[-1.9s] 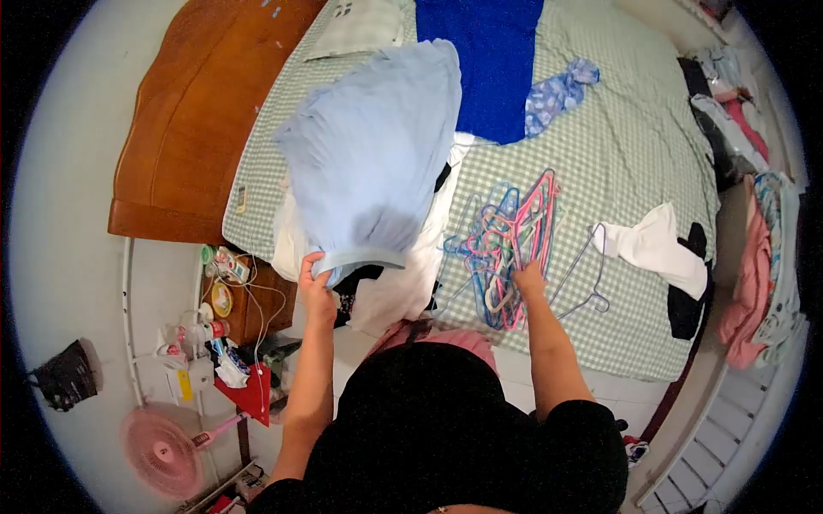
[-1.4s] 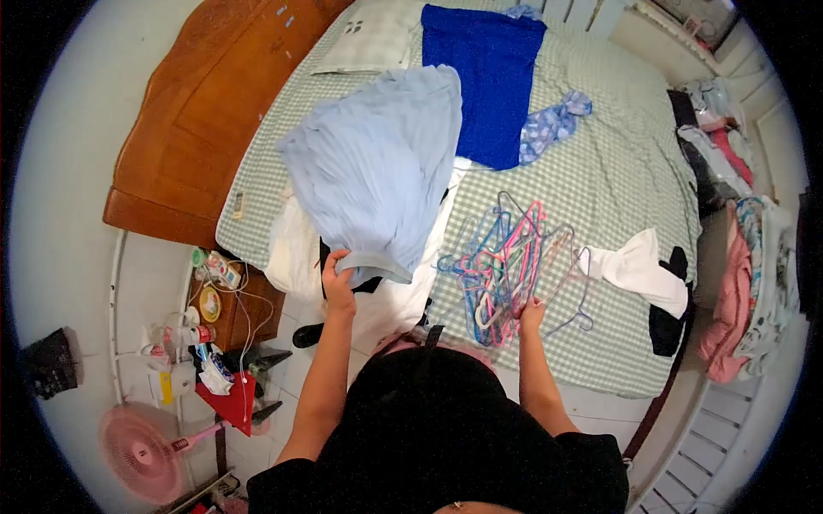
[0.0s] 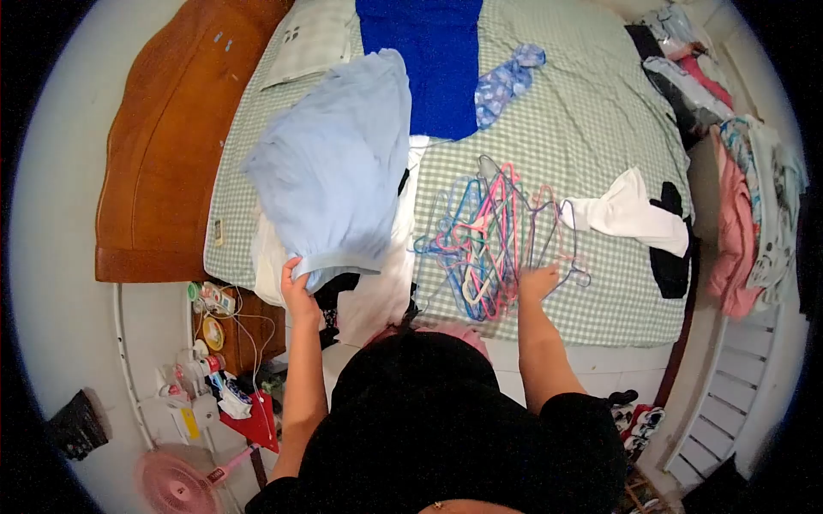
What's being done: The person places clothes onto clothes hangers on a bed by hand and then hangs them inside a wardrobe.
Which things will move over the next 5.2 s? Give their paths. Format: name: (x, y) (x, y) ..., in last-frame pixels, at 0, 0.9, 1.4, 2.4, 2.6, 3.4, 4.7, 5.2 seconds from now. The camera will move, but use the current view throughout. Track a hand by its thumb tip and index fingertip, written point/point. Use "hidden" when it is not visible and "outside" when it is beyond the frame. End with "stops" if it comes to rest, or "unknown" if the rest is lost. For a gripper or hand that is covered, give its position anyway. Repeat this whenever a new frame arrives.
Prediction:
light blue skirt: (334, 167) (332, 155) (312, 160) (243, 139) (256, 121) (267, 175) (365, 21) (401, 61)
purple hanger: (504, 212) (500, 227) (487, 208) (277, 234) (271, 188) (281, 240) (375, 55) (407, 138)
black top: (337, 288) (337, 288) (337, 288) (337, 288) (337, 288) (337, 288) (337, 288) (337, 178)
left hand: (307, 268)/(298, 259) (325, 250)/(317, 237) (294, 222)/(286, 209) (257, 223)/(238, 220) (276, 235)/(263, 229) (305, 266)/(292, 252) (321, 247)/(318, 242) (340, 204)/(335, 206)
right hand: (531, 271)/(555, 262) (518, 264)/(525, 245) (500, 235)/(504, 217) (247, 220)/(249, 220) (225, 139)/(227, 150) (257, 255)/(272, 251) (362, 52)/(364, 48) (411, 148)/(413, 131)

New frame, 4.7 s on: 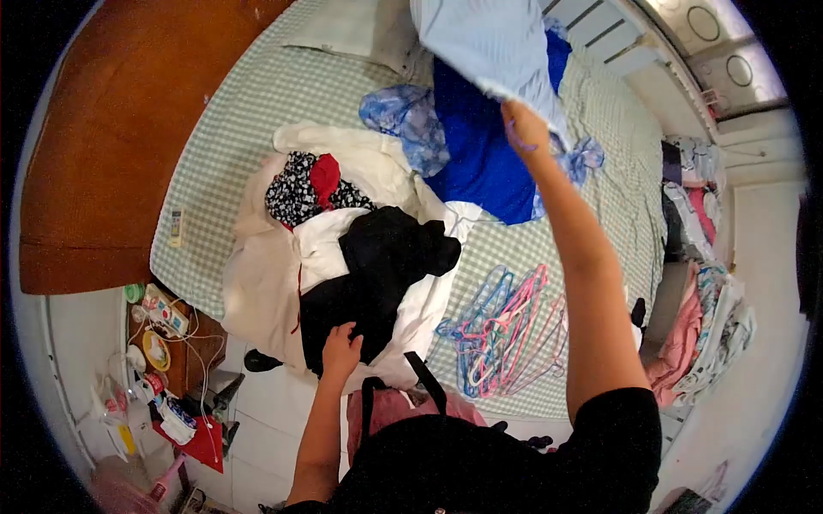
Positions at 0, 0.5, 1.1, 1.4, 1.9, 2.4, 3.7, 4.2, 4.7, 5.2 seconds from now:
light blue skirt: (489, 45) (486, 108) stops
purple hanger: (512, 122) (466, 208) (456, 212) stops
black top: (386, 263) (389, 258) (428, 299) (496, 300) (469, 375) (434, 385) (361, 408) (410, 388) (411, 388) (418, 381)
left hand: (360, 337)/(352, 326) (385, 280)/(372, 276) (458, 390)/(455, 373) (442, 399)/(434, 378) (402, 411)/(407, 384) (447, 442)/(459, 409) outside/(316, 505) (390, 451)/(384, 427) (405, 409)/(413, 391) (435, 432)/(433, 417)
right hand: (505, 112)/(508, 106) (469, 224)/(479, 206) (478, 265)/(461, 258) (589, 286)/(579, 273) (532, 484)/(518, 473) (460, 506)/(461, 485) (440, 431)/(430, 419) (456, 438)/(450, 429) (423, 478)/(419, 469) (455, 405)/(445, 410)

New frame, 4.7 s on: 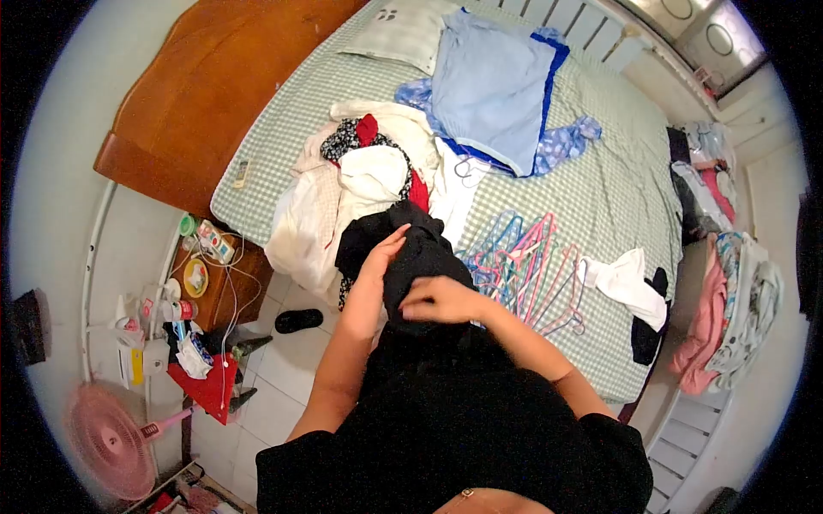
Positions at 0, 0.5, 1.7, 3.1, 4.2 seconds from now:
black top: (418, 263) (431, 263) (468, 254) (489, 275) (466, 265)
pink hanger: (561, 293) (561, 293) (561, 293) (551, 301) (518, 283)
left hand: (404, 238)/(412, 227) (428, 264)/(428, 253) (442, 253)/(447, 240) (445, 278)/(460, 266) (452, 199)/(447, 187)
right hand: (411, 302)/(410, 304) (449, 244)/(441, 255) (440, 316)/(451, 306) (536, 321)/(537, 321) (546, 302)/(535, 296)

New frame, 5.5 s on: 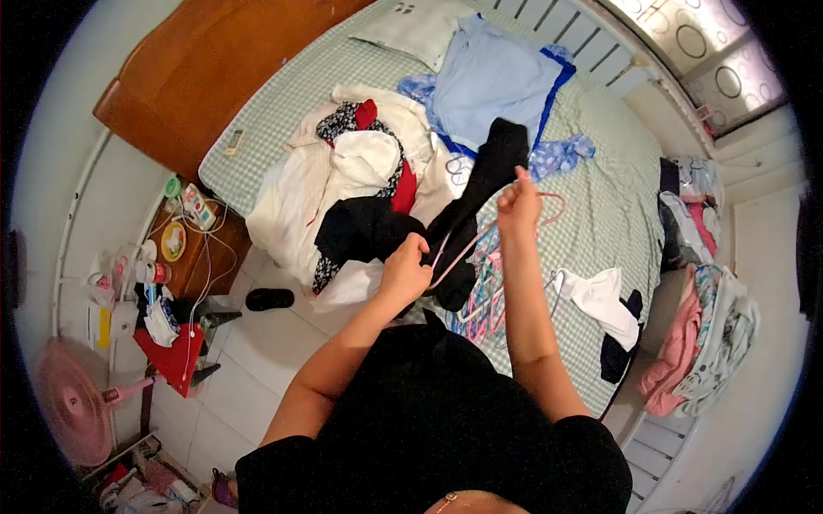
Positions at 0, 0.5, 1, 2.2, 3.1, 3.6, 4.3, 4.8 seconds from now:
light blue skirt: (491, 82) (491, 82) (491, 82) (491, 82) (455, 122) (358, 241) hidden hidden
black top: (473, 206) (465, 216) (426, 210) (376, 171) (226, 302) outside hidden hidden
pink hanger: (495, 225) (485, 218) (405, 238) (348, 149) (157, 454) hidden hidden hidden
royal blue dress with floral sleeves: (550, 105) (550, 105) (550, 105) (550, 105) (515, 59) (263, 397) outside outside
left hand: (424, 267)/(420, 252) (431, 261)/(426, 242) (396, 219)/(402, 214) (334, 173)/(334, 174) (113, 404)/(129, 399) unknown
right hand: (524, 170)/(519, 167) (495, 182)/(487, 183) (400, 257)/(393, 223) (467, 176)/(469, 167) outside unknown

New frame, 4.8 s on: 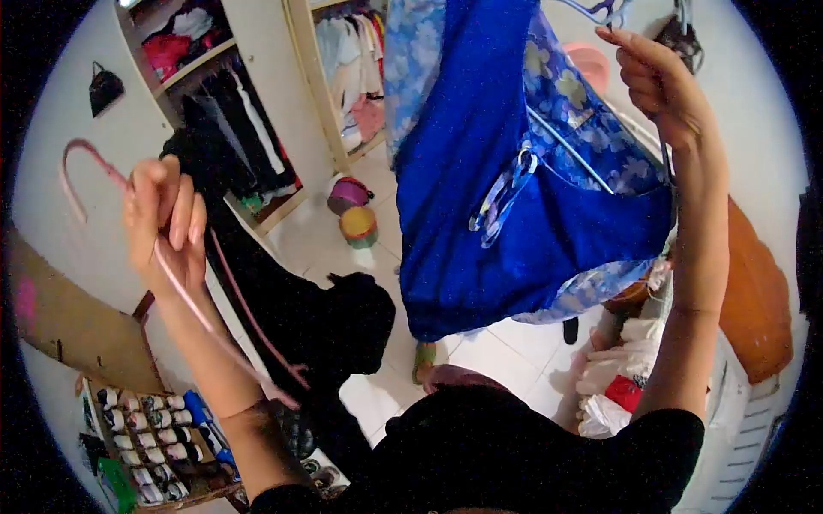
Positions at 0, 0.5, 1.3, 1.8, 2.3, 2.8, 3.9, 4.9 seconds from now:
light blue skirt: hidden (582, 268) (478, 55) (518, 29) (481, 20) (436, 16) (411, 20) (414, 32)
purple hanger: (604, 10) (574, 60) outside (535, 0) outside outside outside (402, 4)
black top: (296, 315) (455, 174) (515, 95) (525, 82) (495, 66) hidden hidden (379, 31)
pink hanger: (199, 270) (298, 171) (414, 66) (454, 61) (428, 50) (416, 33) (403, 19) (398, 42)
royal blue dress with floral sleeves: (508, 193) (536, 169) (535, 51) (520, 34) (470, 35) (416, 46) (392, 36) (384, 27)
light blue hanger: (604, 22) (581, 68) (478, 7) (476, 1) (449, 13) hidden hidden hidden
left hand: (136, 169)/(170, 151) (440, 54)/(431, 29) (476, 38)/(470, 37) (485, 22)/(478, 22) (443, 22)/(438, 22) (419, 19)/(412, 20) (400, 20)/(394, 21) (389, 28)/(384, 33)
right hand: (672, 63)/(646, 57) (583, 66)/(587, 84) (495, 15)/(498, 13) (499, 52)/(493, 43) (466, 43)/(460, 37) (408, 38)/(403, 35) (385, 12)/(382, 11) (403, 37)/(392, 31)

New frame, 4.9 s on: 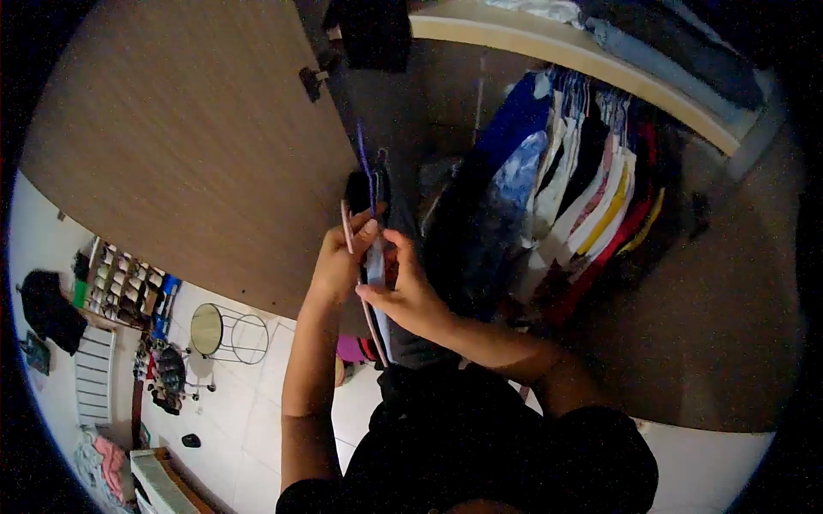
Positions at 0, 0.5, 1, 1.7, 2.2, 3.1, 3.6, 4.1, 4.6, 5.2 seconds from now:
light blue skirt: (401, 302) (432, 256) (471, 198) (470, 167) (470, 167) (470, 167) (470, 167) (470, 167) (428, 102) hidden
purple hanger: (373, 193) (445, 138) (525, 77) hidden hidden hidden hidden hidden hidden hidden
black top: (360, 206) (387, 280) (387, 285) (382, 306) (429, 295) (469, 202) (465, 162) (498, 179) (529, 172) (509, 170)
pink hanger: (360, 283) (344, 286) (336, 285) (337, 314) (374, 249) (463, 114) (496, 69) stops
royal blue dress with floral sleeves: (495, 186) (495, 186) (495, 186) (495, 186) (495, 186) (495, 186) (495, 186) (495, 186) (444, 142) (570, 174)
left hand: (373, 222)/(379, 215) (365, 222)/(372, 208) (348, 232)/(357, 223) (376, 288)/(375, 236) (316, 235)/(315, 210) (409, 248)/(411, 231) (442, 224)/(425, 190) (512, 214)/(499, 183) (522, 223)/(520, 218) (497, 208)/(495, 193)
right hand: (363, 289)/(382, 235) (441, 183)/(440, 182) (519, 91)/(526, 91) (404, 232)/(392, 219) (501, 293)/(494, 289) (486, 81)/(490, 91) (487, 155)/(487, 150) (501, 277)/(495, 277) (501, 264)/(495, 265) (492, 258)/(483, 260)

